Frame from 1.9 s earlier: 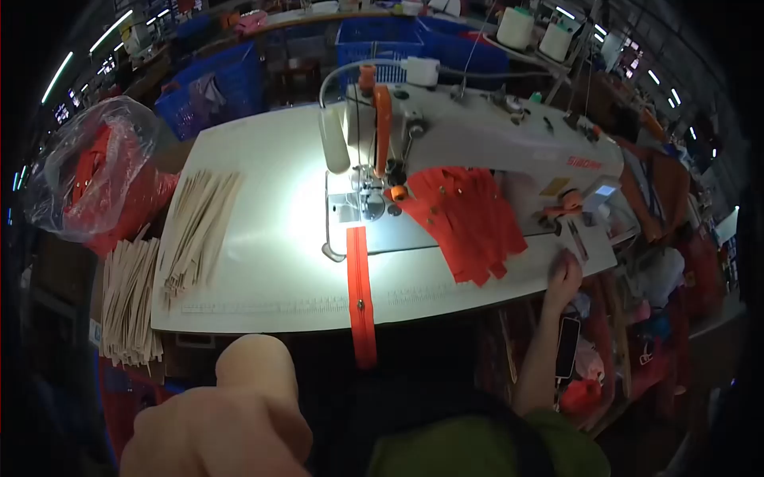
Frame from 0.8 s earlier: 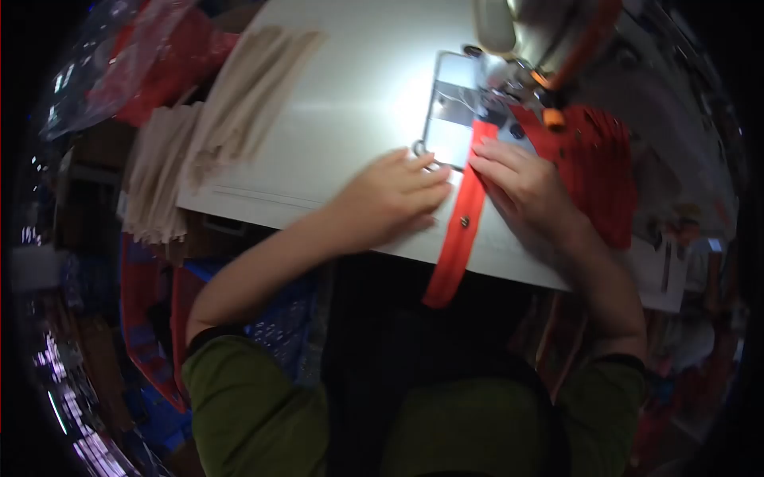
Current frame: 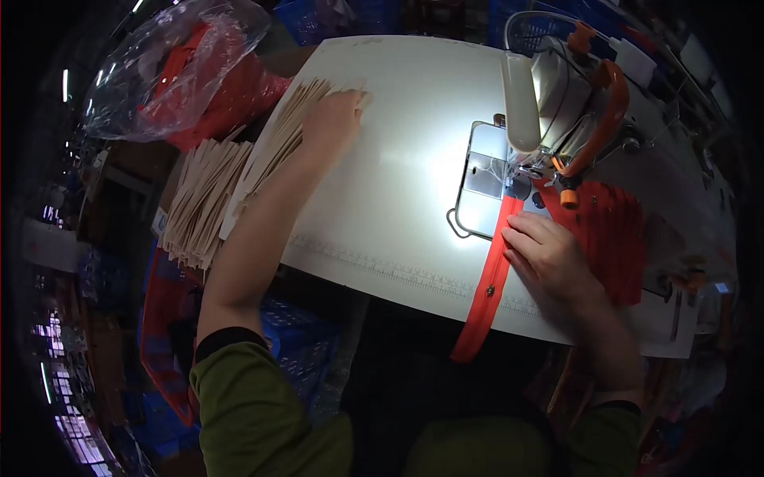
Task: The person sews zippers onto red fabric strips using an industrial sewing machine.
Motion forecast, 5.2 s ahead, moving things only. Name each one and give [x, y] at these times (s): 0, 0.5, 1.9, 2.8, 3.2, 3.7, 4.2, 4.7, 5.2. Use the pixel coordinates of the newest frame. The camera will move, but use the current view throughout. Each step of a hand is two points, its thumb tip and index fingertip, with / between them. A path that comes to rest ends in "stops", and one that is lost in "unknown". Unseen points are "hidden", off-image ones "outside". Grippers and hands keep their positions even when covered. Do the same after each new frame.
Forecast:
red zipper: [492, 284] [517, 271] [528, 260] [524, 263] [523, 261] [517, 258] [515, 255] [511, 258] [510, 261]
beige fabric strip: [313, 141] [420, 213] [482, 275] [488, 277] [491, 275] [490, 270] stops
left hand: [356, 110]/[352, 107] [433, 142]/[429, 146] [486, 225]/[501, 212] [487, 226]/[505, 214] [493, 241]/[505, 215] [498, 232]/[504, 204] stops
right hand: [512, 251]/[509, 232] [513, 252]/[514, 235] [516, 247]/[514, 230] [513, 246]/[513, 222] [515, 246]/[516, 216] [516, 236]/[518, 208] [515, 234]/[517, 204] [524, 230]/[516, 207] [521, 226]/[519, 214]

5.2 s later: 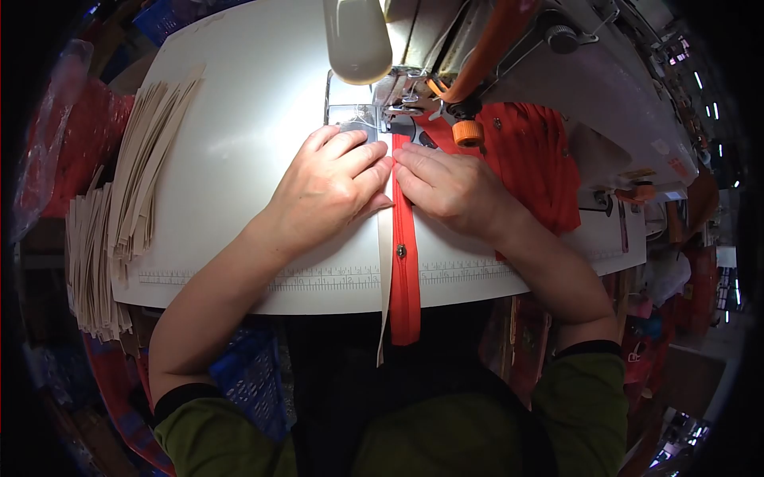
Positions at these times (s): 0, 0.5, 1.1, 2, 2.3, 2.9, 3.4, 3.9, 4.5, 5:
red zipper: [405, 241] [409, 232] [409, 229] [408, 229] [408, 230] [407, 225] [406, 225] [406, 226] [406, 237] [405, 241]
beige fabric strip: [386, 246] [387, 238] [388, 236] [387, 236] [387, 236] [387, 229] [387, 230] [387, 231] [390, 249] [390, 252]
left hand: [382, 201]/[383, 163] [382, 194]/[380, 157] [382, 192]/[381, 154] [382, 192]/[380, 153] [381, 192]/[380, 156] [383, 183]/[381, 149] [383, 185]/[381, 153] [382, 182]/[382, 150] [373, 319]/[395, 296] [381, 328]/[394, 314]
right hand: [412, 183]/[406, 170] [408, 178]/[403, 163] [409, 176]/[403, 159] [413, 174]/[400, 157] [414, 174]/[401, 157] [416, 168]/[401, 148] [465, 112]/[462, 100] [422, 186]/[419, 172] [425, 316]/[412, 304] [416, 326]/[410, 319]

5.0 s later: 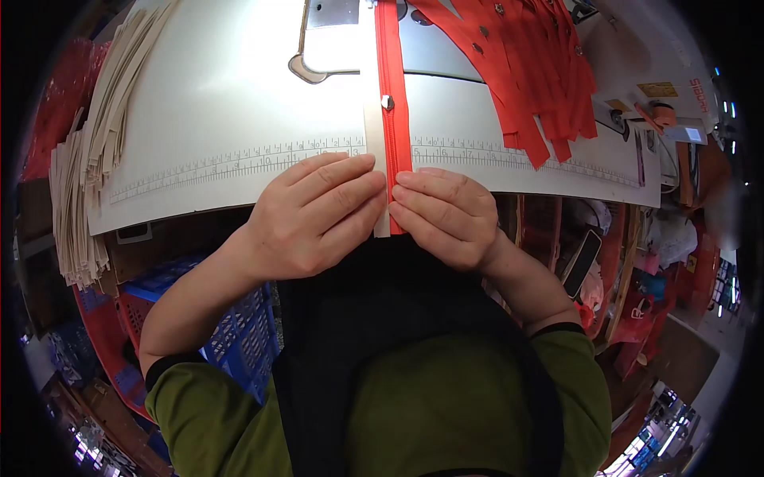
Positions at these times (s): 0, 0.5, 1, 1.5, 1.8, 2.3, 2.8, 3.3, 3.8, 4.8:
beige fabric strip: [374, 117] [374, 115] [374, 115] [368, 107] [370, 109] [364, 103] [368, 102] [372, 117] [375, 111] [372, 101]
left hand: [363, 214]/[378, 193] [364, 210]/[379, 190] [367, 209]/[381, 190] [357, 209]/[375, 191] [359, 119]/[368, 88] [355, 91]/[360, 53] [362, 94]/[368, 53] [354, 122]/[369, 88] [360, 119]/[370, 83] [364, 106]/[361, 57]

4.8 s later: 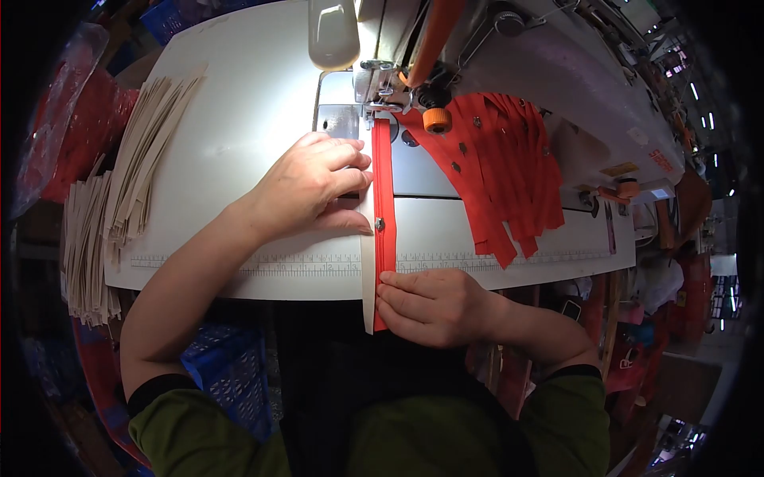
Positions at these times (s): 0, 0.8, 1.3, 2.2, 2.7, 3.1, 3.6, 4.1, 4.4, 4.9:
red zipper: [386, 223] [386, 211] [384, 215] [385, 214] [385, 209] [386, 207] [385, 194] [385, 170] [384, 167] [385, 153]
beige fabric strip: [368, 227] [371, 224] [368, 219] [368, 218] [368, 210] [369, 211] [369, 198] [370, 174] [369, 171] [368, 155]
left hand: [361, 228]/[360, 186] [360, 235]/[361, 206] [361, 303]/[369, 288] [360, 306]/[368, 295] [352, 260]/[366, 238] [359, 233]/[367, 204] [359, 223]/[361, 195] [361, 198]/[367, 168] [354, 198]/[362, 174] [360, 188]/[363, 163]
right hand: [396, 313]/[392, 304] [398, 302]/[385, 290] [402, 302]/[389, 288] [398, 305]/[392, 297] [397, 307]/[391, 299] [396, 306]/[392, 302] [393, 297]/[392, 292] [391, 274]/[388, 265] [391, 267]/[390, 258] [390, 256]/[387, 242]

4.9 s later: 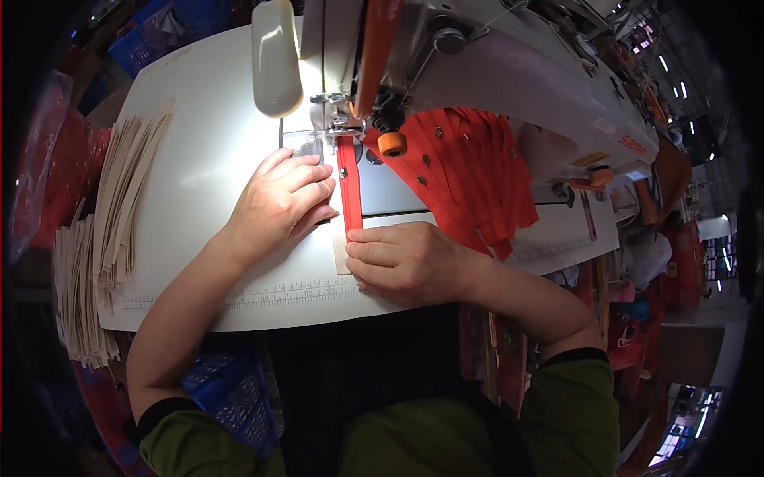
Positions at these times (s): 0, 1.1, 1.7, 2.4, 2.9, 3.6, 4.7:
left hand: [329, 213]/[329, 189] [327, 213]/[335, 194] [325, 214]/[338, 200] [324, 214]/[336, 198] [322, 216]/[336, 196] [337, 259]/[340, 245] [331, 230]/[336, 209]
right hand: [364, 277]/[360, 264] [367, 263]/[364, 251] [346, 157]/[355, 149] [364, 168]/[360, 146] [371, 247]/[355, 237] [373, 251]/[359, 241] [376, 256]/[358, 247]

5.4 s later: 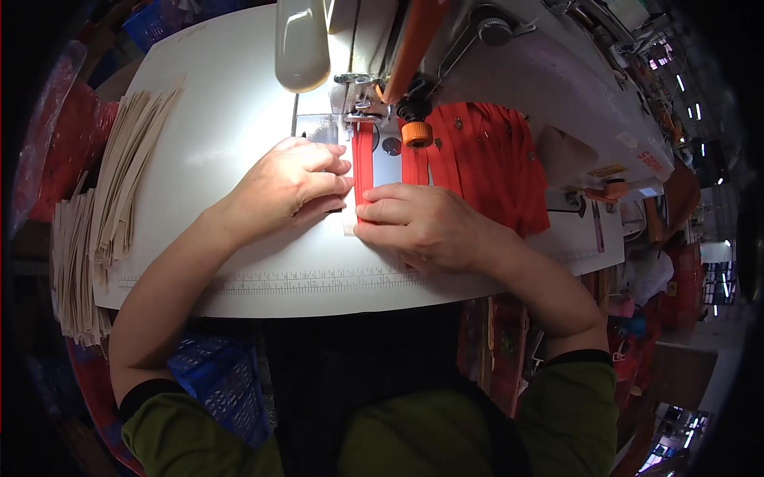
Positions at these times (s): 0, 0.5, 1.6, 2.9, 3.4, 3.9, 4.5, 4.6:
red zipper: [363, 153] [363, 139] [362, 140] [378, 136] [367, 140] [365, 136] stops
beige fabric strip: [347, 155] [347, 139] [347, 141] [362, 142] [351, 141] [350, 138] stops
left hand: [334, 208]/[344, 188] [337, 189]/[344, 171] [332, 201]/[343, 181] [334, 205]/[351, 187] [336, 201]/[348, 180] [334, 193]/[342, 169] [335, 180]/[343, 158] [336, 180]/[342, 157]
right hand: [387, 242]/[365, 229] [380, 215]/[364, 201] [381, 194]/[363, 180] [387, 200]/[389, 200] [383, 201]/[364, 180] [374, 195]/[368, 170] [372, 186]/[361, 153] [372, 186]/[360, 154]

